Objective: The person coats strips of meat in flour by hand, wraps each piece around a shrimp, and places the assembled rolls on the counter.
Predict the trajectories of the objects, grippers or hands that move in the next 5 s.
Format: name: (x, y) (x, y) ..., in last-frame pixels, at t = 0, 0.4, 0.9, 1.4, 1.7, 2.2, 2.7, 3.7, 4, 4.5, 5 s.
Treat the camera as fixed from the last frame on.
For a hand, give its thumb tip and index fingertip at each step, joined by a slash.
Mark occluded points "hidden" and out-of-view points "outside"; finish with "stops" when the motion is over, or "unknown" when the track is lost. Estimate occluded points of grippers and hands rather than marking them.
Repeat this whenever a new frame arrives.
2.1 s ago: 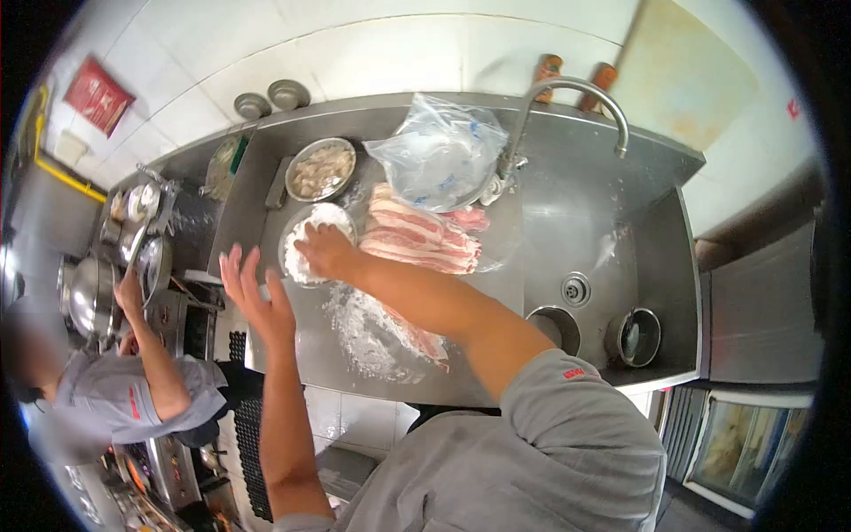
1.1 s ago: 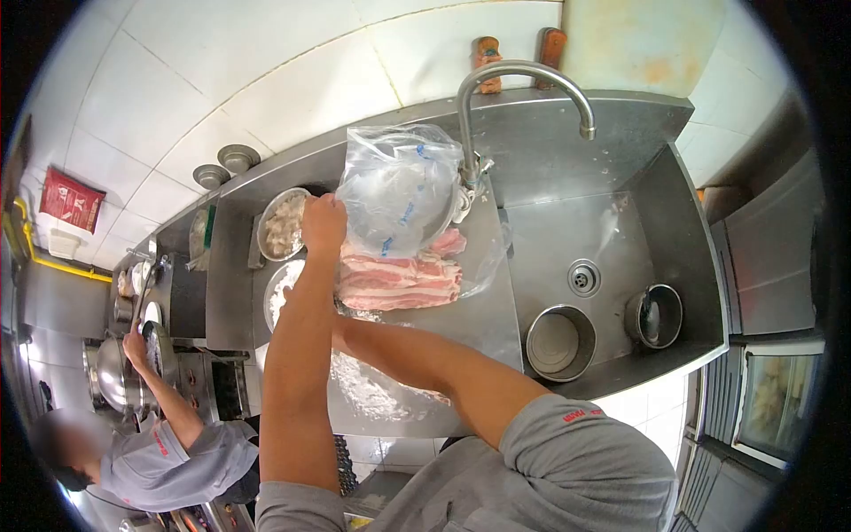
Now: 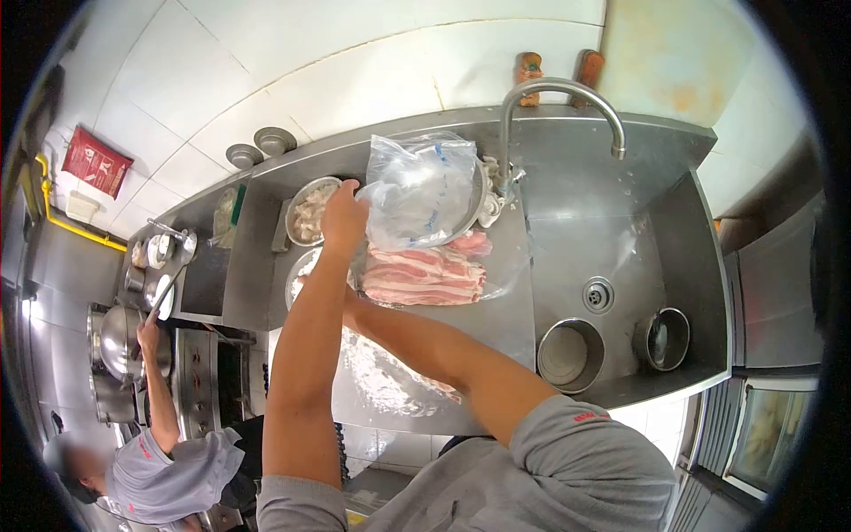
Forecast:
flour-coated meat roll: hidden (303, 255) (401, 171) (417, 207) stops
left hand: (368, 198)/(355, 181) (301, 163)/(291, 154) (366, 218)/(356, 220) (378, 209)/(362, 209) (314, 289)/(312, 278) (350, 405)/(347, 399) (348, 393)/(336, 383) (348, 386)/(330, 379) (348, 385)/(331, 378) unknown
right hand: (302, 288)/(297, 285) (287, 263)/(287, 247) (392, 176)/(396, 155) (420, 205)/(408, 184) (388, 222)/(374, 195) (434, 296)/(426, 280) (379, 311)/(371, 299) (399, 266)/(396, 257) (394, 265)/(394, 251) (394, 262)/(399, 250) (398, 286)/(390, 273)

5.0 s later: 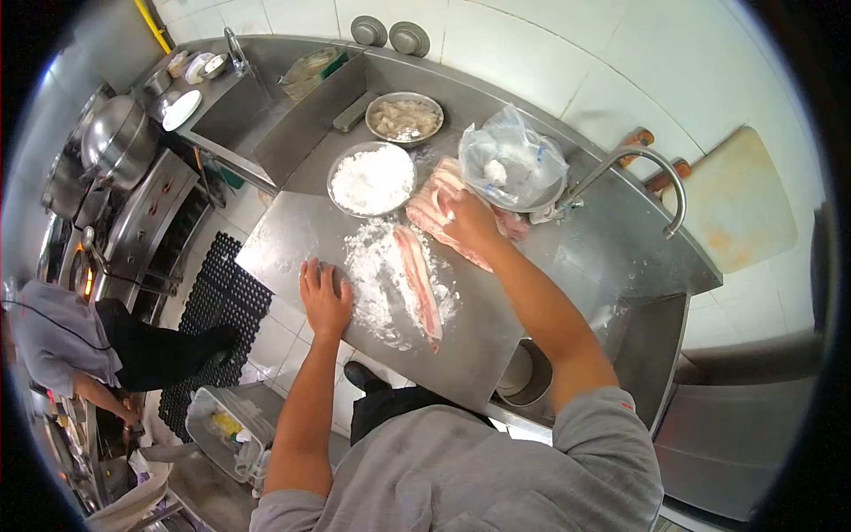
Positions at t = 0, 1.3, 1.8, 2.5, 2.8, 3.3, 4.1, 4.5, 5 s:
streaky meat strip: (448, 199) (386, 247) (326, 280) (328, 279) (335, 278) (402, 263) (422, 275) (425, 279) (425, 283)
left hand: (341, 283)/(331, 268) (349, 244)/(347, 237) (306, 273)/(305, 269) (309, 274)/(308, 271) (318, 271)/(317, 269) (387, 249)/(388, 243) (415, 244)/(416, 238) (410, 246)/(415, 237) (412, 266)/(414, 256)
right hand: (448, 220)/(447, 205) (413, 251)/(403, 238) (385, 189)/(382, 186) (425, 260)/(415, 252) (416, 237)/(408, 225) (406, 252)/(400, 235) (436, 303)/(440, 282) (431, 309)/(440, 278) (435, 315)/(431, 298)

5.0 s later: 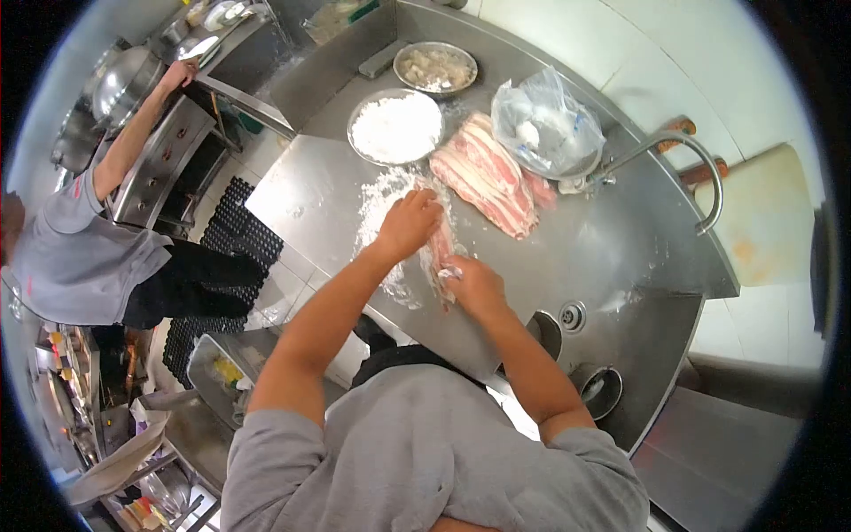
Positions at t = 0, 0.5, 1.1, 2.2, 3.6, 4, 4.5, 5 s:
streaky meat strip: (435, 247) (435, 247) (435, 247) (435, 247) (435, 247) (441, 246) (438, 240) (430, 225)
streaky meat strip: (443, 241) (440, 238) (440, 238) (440, 238) (440, 238) (444, 242) (442, 235) (434, 220)
peeled raw shrimp: hidden hidden (422, 61) (416, 122) (452, 245) (445, 255) (442, 252) hidden
left hand: (431, 222)/(434, 211) (344, 238)/(341, 214) (344, 240)/(344, 209) (346, 238)/(344, 214) (432, 255)/(438, 240) (436, 259)/(440, 245) (433, 255)/(437, 244) (431, 258)/(436, 237)
right hand: (450, 276)/(447, 257) (457, 69)/(458, 67) (424, 65)/(422, 59) (420, 126)/(413, 121) (457, 253)/(451, 231) (456, 306)/(451, 284) (455, 294)/(453, 277) (436, 224)/(434, 210)

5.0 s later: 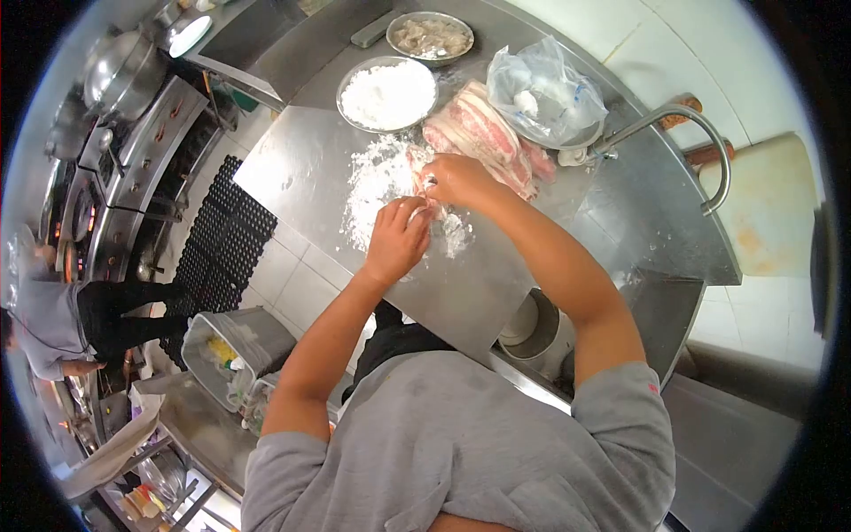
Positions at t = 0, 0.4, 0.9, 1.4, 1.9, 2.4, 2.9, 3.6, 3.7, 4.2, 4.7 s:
left hand: (422, 228)/(428, 205) (430, 225)/(435, 205) (429, 230)/(432, 212) (430, 232)/(432, 212) (410, 215)/(411, 191) (425, 226)/(435, 202) (426, 213)/(431, 186) (427, 211)/(429, 181) (427, 211)/(430, 181) (427, 209)/(434, 182) (427, 196)/(429, 177)
right hand: (429, 192)/(426, 178) (445, 178)/(441, 157) (448, 238)/(443, 210) (449, 244)/(440, 215) (448, 240)/(438, 212) (444, 219)/(438, 194) (448, 221)/(438, 188) (453, 203)/(449, 186) (451, 200)/(447, 188) (451, 210)/(448, 193) (446, 208)/(433, 179)

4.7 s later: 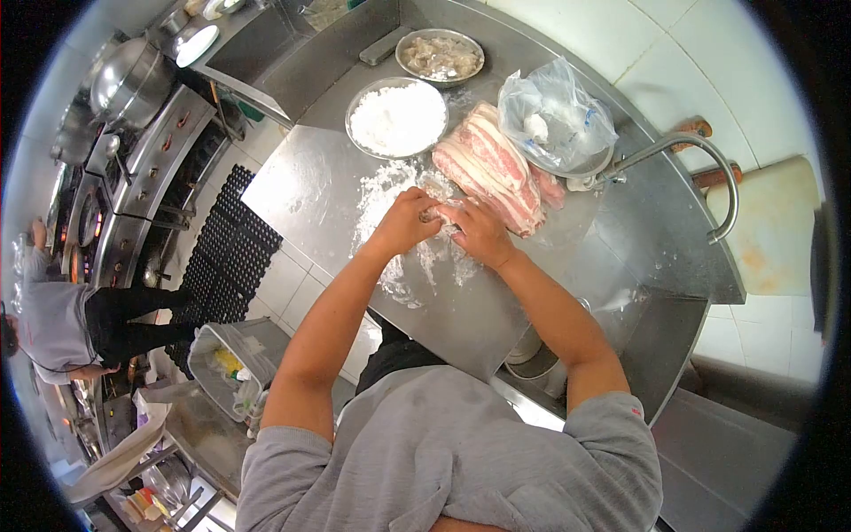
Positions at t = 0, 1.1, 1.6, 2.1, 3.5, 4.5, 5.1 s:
streaky meat strip: (437, 209) (435, 181) (417, 187) (400, 226) (426, 226) (426, 239) (426, 220)
streaky meat strip: (441, 209) (439, 179) (421, 185) (404, 223) (428, 219) (429, 233) (432, 214)
left hand: (436, 224)/(438, 204) (429, 191)/(429, 171) (384, 187)/(394, 180) (367, 212)/(397, 203) (422, 238)/(413, 223) (418, 217)/(419, 197) (419, 176)/(423, 168)
right hand: (454, 235)/(442, 208) (444, 210)/(429, 181) (429, 174)/(424, 167) (427, 226)/(423, 206) (426, 185)/(419, 173) (446, 298)/(433, 266) (443, 272)/(428, 246)

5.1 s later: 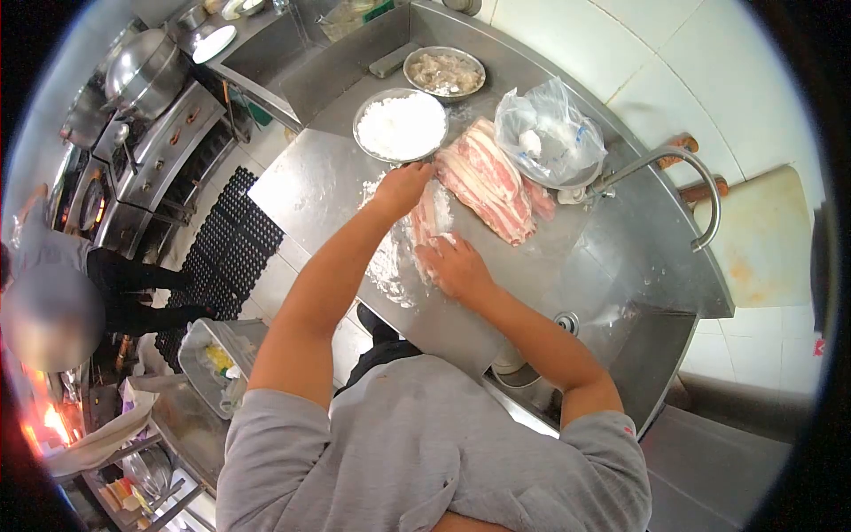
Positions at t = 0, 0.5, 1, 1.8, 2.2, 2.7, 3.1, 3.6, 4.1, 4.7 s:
streaky meat strip: (423, 223) (429, 235) (427, 246) (427, 240) (432, 253) (431, 259) (435, 264) (429, 250) (430, 252) (452, 235)
streaky meat strip: (428, 218) (431, 230) (431, 240) (431, 237) (436, 251) (436, 260) (440, 266) (433, 247) (434, 250) (474, 273)
peeled raw shrimp: hidden hidden hidden hidden hidden hidden hidden hidden (503, 297) (488, 283)
left hand: (418, 182)/(422, 175) (416, 231)/(424, 221) (418, 237)/(424, 225) (425, 282)/(431, 266) (431, 277)/(432, 263) (427, 253)/(427, 246) (432, 269)/(433, 262) (435, 293)/(455, 283) (441, 294)/(446, 290) (475, 282)/(483, 270)
right hand: (436, 273)/(423, 247) (445, 295)/(436, 260) (439, 310)/(434, 285) (445, 325)/(438, 302) (449, 342)/(440, 319) (449, 311)/(453, 295) (449, 344)/(443, 325) (453, 348)/(445, 324) (496, 306)/(504, 286) (482, 292)/(480, 273)

